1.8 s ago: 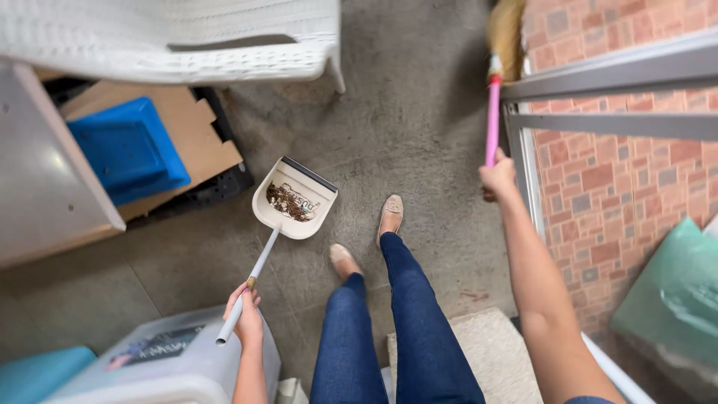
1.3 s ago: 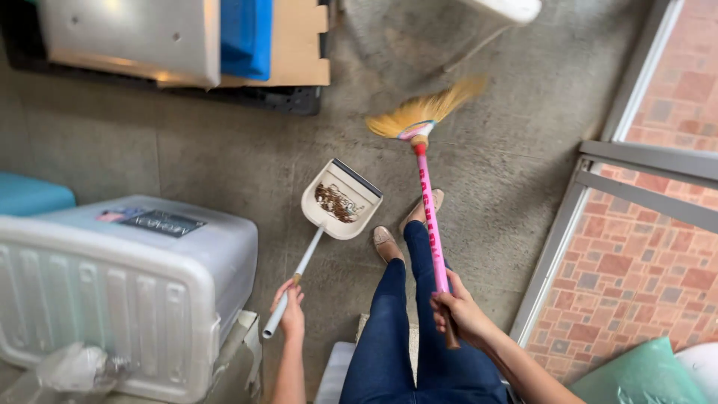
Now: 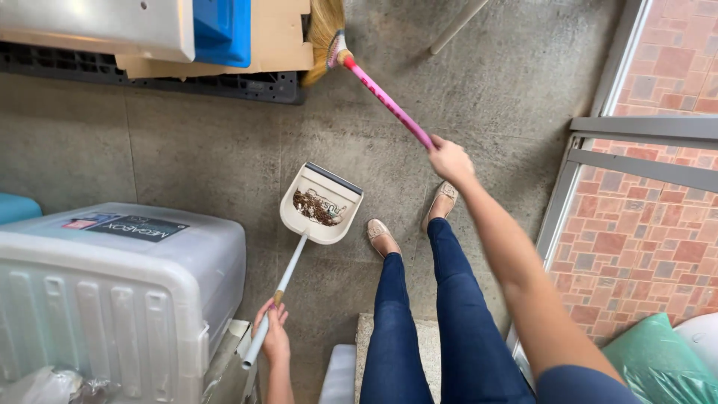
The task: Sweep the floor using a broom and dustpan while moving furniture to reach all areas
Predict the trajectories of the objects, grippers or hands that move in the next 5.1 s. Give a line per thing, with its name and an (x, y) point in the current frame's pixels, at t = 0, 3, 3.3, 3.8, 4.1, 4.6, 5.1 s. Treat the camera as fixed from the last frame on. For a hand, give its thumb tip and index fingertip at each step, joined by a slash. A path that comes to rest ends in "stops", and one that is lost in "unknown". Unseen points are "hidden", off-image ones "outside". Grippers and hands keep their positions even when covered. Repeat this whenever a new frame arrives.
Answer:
straw broom with pink handle: (350, 63) (640, 5) outside outside outside outside (610, 58)
long-handled white dustpan: (317, 212) hidden hidden hidden hidden (418, 134) (422, 132)
right hand: (432, 145)/(431, 139) (606, 121)/(608, 110) (659, 111)/(665, 93) (626, 108)/(627, 99) (677, 101)/(683, 83) (699, 79)/(699, 65) (601, 163)/(601, 150)

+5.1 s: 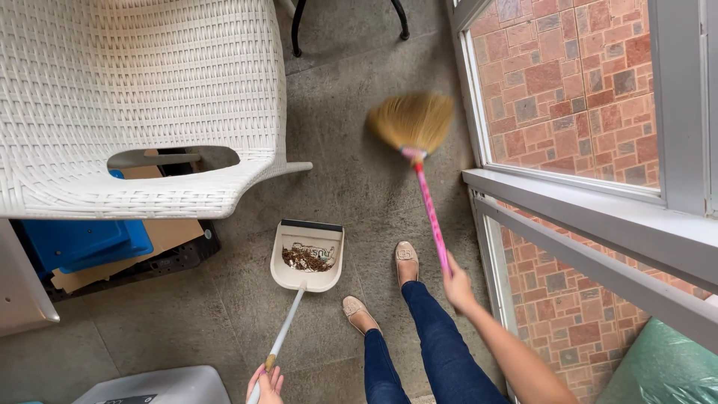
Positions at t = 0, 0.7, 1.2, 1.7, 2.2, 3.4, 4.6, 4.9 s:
straw broom with pink handle: (418, 167) (361, 165) (436, 180) (372, 262) (392, 263) (338, 295) (421, 283) (430, 281)
long-handled white dustpan: (306, 264) (306, 265) (306, 266) (305, 268) (297, 276) (266, 302) stops
white woven plastic armchair: (148, 95) (148, 95) (148, 95) (148, 95) (148, 95) (148, 95) (223, 153) (266, 149)
left hand: (261, 371)/(264, 365) (264, 372)/(267, 364) (256, 376)/(260, 368) (253, 369)/(256, 361) (233, 395)/(235, 386) outside (391, 198)/(386, 188) (427, 241)/(428, 229)
right hand: (445, 267)/(447, 249) (419, 247)/(412, 228) (526, 312)/(515, 275) (400, 355)/(397, 329) (437, 389)/(436, 344) outside/(400, 365) (483, 403)/(476, 359) (485, 402)/(482, 360)

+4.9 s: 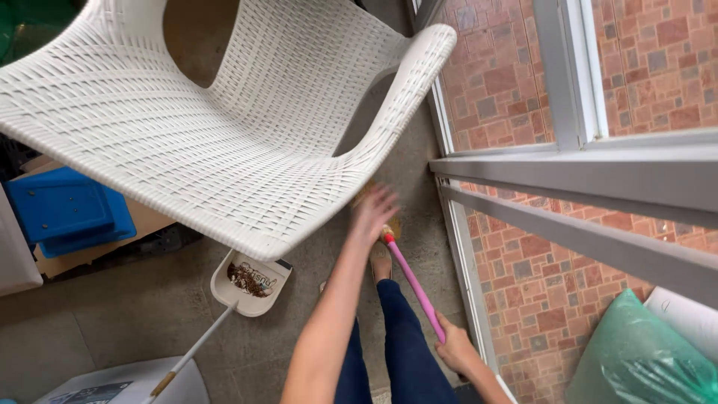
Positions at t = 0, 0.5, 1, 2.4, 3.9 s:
straw broom with pink handle: (389, 239) (378, 248) (392, 264) outside outside
white woven plastic armchair: (241, 118) (235, 146) (304, 95) (415, 72) (415, 72)
left hand: (379, 191)/(382, 183) (242, 244)/(243, 245) (406, 177)/(412, 179) (187, 208)/(195, 211) (186, 254)/(191, 258)
right hand: (437, 343)/(436, 308) (443, 350)/(437, 314) (477, 341)/(462, 309) (185, 48)/(192, 36) (177, 68)/(186, 51)

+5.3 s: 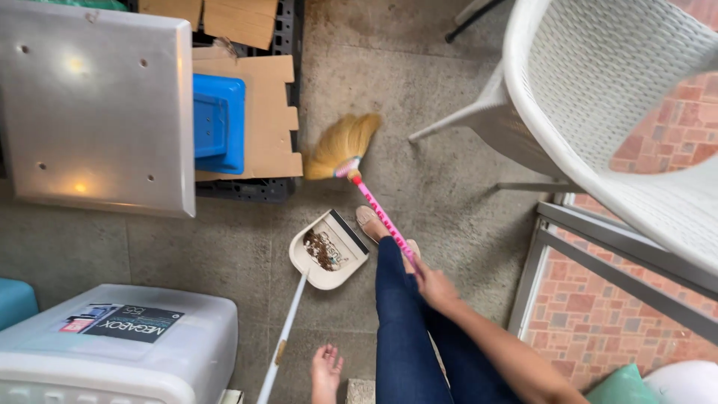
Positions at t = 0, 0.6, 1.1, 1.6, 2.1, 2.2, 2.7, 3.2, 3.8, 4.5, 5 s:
straw broom with pink handle: (358, 181) (367, 169) (365, 129) (328, 271) (243, 309) (257, 294) (340, 301) (396, 260) (313, 397) outside outside
long-handled white dustpan: (324, 254) (322, 259) (322, 263) (320, 272) (326, 283) (324, 298) (327, 314) (303, 298) (297, 298) (295, 321) (332, 307)
left hand: (324, 343)/(324, 342) (282, 345)/(250, 348) (280, 350)/(280, 345) (286, 358)/(288, 352) (287, 400)/(288, 392) outside/(288, 400) outside (269, 401)/(269, 393) (256, 387)/(257, 380) outside outside/(291, 401)
right hand: (416, 275)/(412, 255) (394, 248)/(392, 229) (372, 224)/(377, 202) (383, 339)/(381, 317) (341, 351)/(312, 320) (321, 311)/(313, 301) (414, 300)/(404, 285) (469, 300)/(462, 281) outside outside outside

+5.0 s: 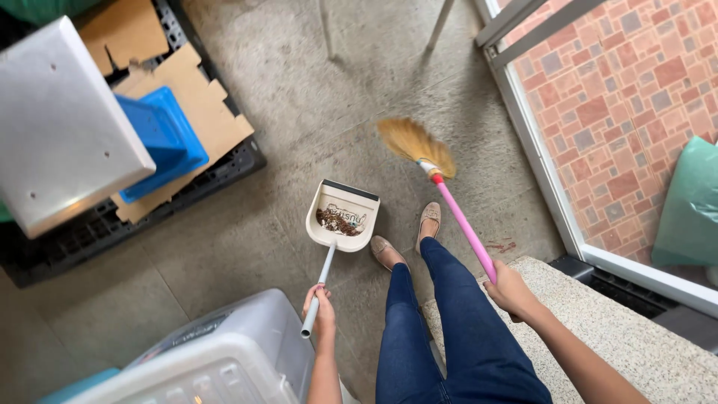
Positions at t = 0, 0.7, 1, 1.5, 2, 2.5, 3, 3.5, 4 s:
straw broom with pink handle: (438, 180) (468, 126) (394, 166) (342, 208) (282, 207) (89, 122) (50, 123) (3, 125) (3, 125)
long-handled white dustpan: (341, 222) (344, 213) (314, 239) (300, 245) (283, 256) (253, 262) (219, 228) (249, 200) (323, 182)
left hand: (317, 289)/(323, 284) (315, 266)/(322, 266) (299, 282)/(303, 281) (297, 283)/(302, 283) (294, 296)/(298, 295) (271, 317)/(272, 312) (256, 295)/(262, 293) (263, 287)/(271, 286) (280, 268)/(287, 273)
right hand: (485, 280)/(489, 271) (475, 216)/(486, 189) (415, 229)/(423, 211) (433, 282)/(421, 252) (403, 276)/(398, 246) (205, 162)/(170, 148) (179, 134)/(141, 123) (259, 124)/(259, 109) (482, 162)/(484, 155)

